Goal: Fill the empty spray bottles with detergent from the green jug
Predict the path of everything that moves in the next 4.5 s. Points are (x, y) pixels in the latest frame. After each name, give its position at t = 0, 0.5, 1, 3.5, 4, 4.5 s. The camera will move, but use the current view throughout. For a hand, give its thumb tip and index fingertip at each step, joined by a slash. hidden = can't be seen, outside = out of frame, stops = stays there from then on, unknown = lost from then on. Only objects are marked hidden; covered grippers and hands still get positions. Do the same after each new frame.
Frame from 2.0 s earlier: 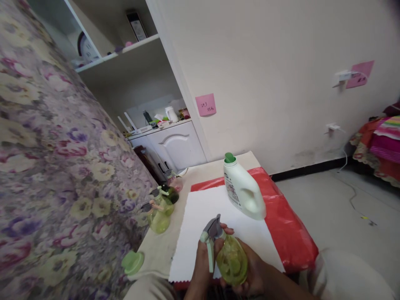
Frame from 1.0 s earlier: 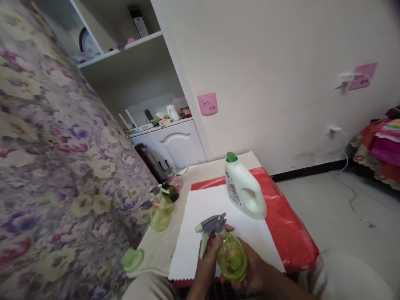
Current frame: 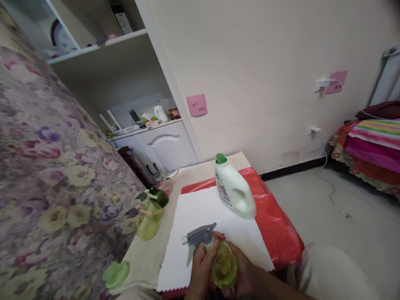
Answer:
yellow-green spray bottle with green trigger: (223, 264) (222, 253) (217, 251) (245, 170) stops
left hand: (218, 239)/(221, 237) (226, 267)/(217, 230) (224, 259)/(216, 235) unknown
right hand: (217, 237)/(204, 261) (222, 234)/(212, 258) (220, 242)/(217, 232) (242, 173)/(248, 164) (254, 174)/(258, 167) (239, 217)/(244, 223)

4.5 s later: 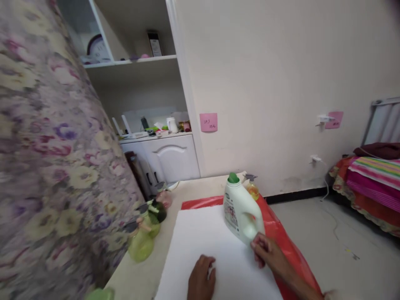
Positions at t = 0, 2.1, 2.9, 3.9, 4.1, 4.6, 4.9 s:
ribbed yellow-green spray bottle: (141, 245) (232, 299) outside outside outside outside outside
gray spray head with peach trigger: (136, 225) hidden (216, 261) (212, 264) (216, 270) (218, 271) (191, 265)
right hand: (253, 243)/(258, 252) outside/(223, 285) outside/(224, 288) outside/(225, 295) outside/(228, 294) outside/(229, 299) outside/(228, 296)

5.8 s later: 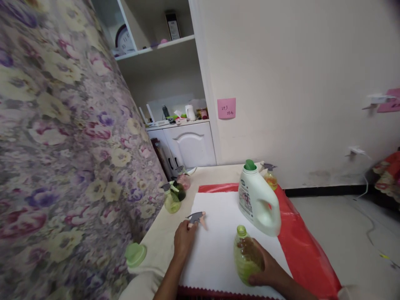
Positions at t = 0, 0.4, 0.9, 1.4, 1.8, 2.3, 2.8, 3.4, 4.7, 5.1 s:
ribbed yellow-green spray bottle: (247, 258) (247, 254) (223, 239) (221, 238) (222, 237) (225, 239) (224, 237) (214, 239) stops
pale green detergent jug: (258, 200) (258, 200) (258, 200) (258, 200) (256, 198) (257, 198) (267, 184) (282, 248) (289, 257) (286, 253)
left hand: (196, 223)/(195, 226) (198, 224)/(195, 224) (196, 226)/(197, 218) (219, 243)/(216, 220) (221, 244)/(219, 221) (225, 247)/(224, 223) (222, 248)/(222, 221) (223, 233)/(226, 216) (223, 229)/(226, 224) (223, 228)/(226, 224)
right hand: (254, 286)/(241, 242) (248, 279)/(241, 238) (218, 257)/(225, 225) (239, 248)/(248, 226) (266, 204)/(273, 199) (263, 196)/(269, 204) (275, 182)/(285, 195) (275, 236)/(288, 239) (266, 246)/(266, 225) unknown

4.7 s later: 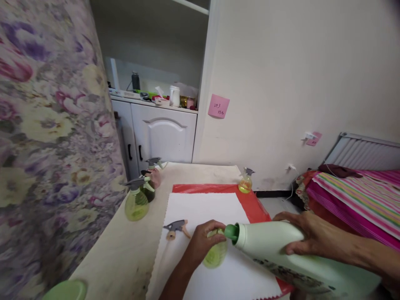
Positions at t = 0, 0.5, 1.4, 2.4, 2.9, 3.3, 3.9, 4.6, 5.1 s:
pale green detergent jug: (297, 257) (297, 253) (297, 246) stops

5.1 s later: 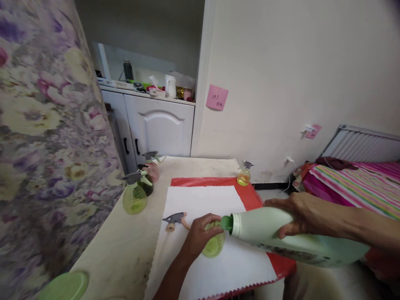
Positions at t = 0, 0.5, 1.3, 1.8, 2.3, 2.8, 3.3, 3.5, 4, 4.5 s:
pale green detergent jug: (292, 237) (292, 237) (292, 237) (293, 237) (293, 236) (293, 236) (294, 237) (294, 237) (292, 239) (288, 249)
right hand: (279, 238)/(270, 217) (279, 239)/(271, 218) (280, 239)/(273, 220) (278, 240)/(272, 219) (279, 239)/(273, 220) (278, 239)/(272, 219) (279, 240)/(271, 220) (280, 240)/(272, 220) (279, 240)/(270, 219) (281, 246)/(269, 225)

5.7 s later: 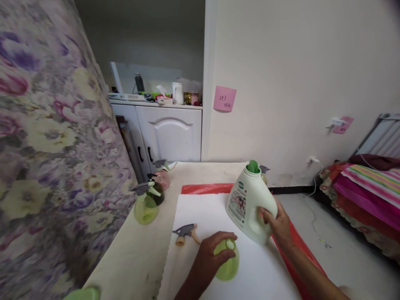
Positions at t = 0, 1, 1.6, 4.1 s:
ribbed yellow-green spray bottle: (227, 261) (225, 259) (243, 270) (248, 270)
gray spray head with peach trigger: (184, 232) (184, 232) (186, 234) (235, 237)
left hand: (233, 253)/(238, 240) (205, 270)/(204, 261) (186, 248)/(184, 242) (262, 254)/(249, 245)
right hand: (261, 207)/(267, 194) (226, 286)/(226, 238) (246, 296)/(241, 250) (247, 298)/(242, 242)

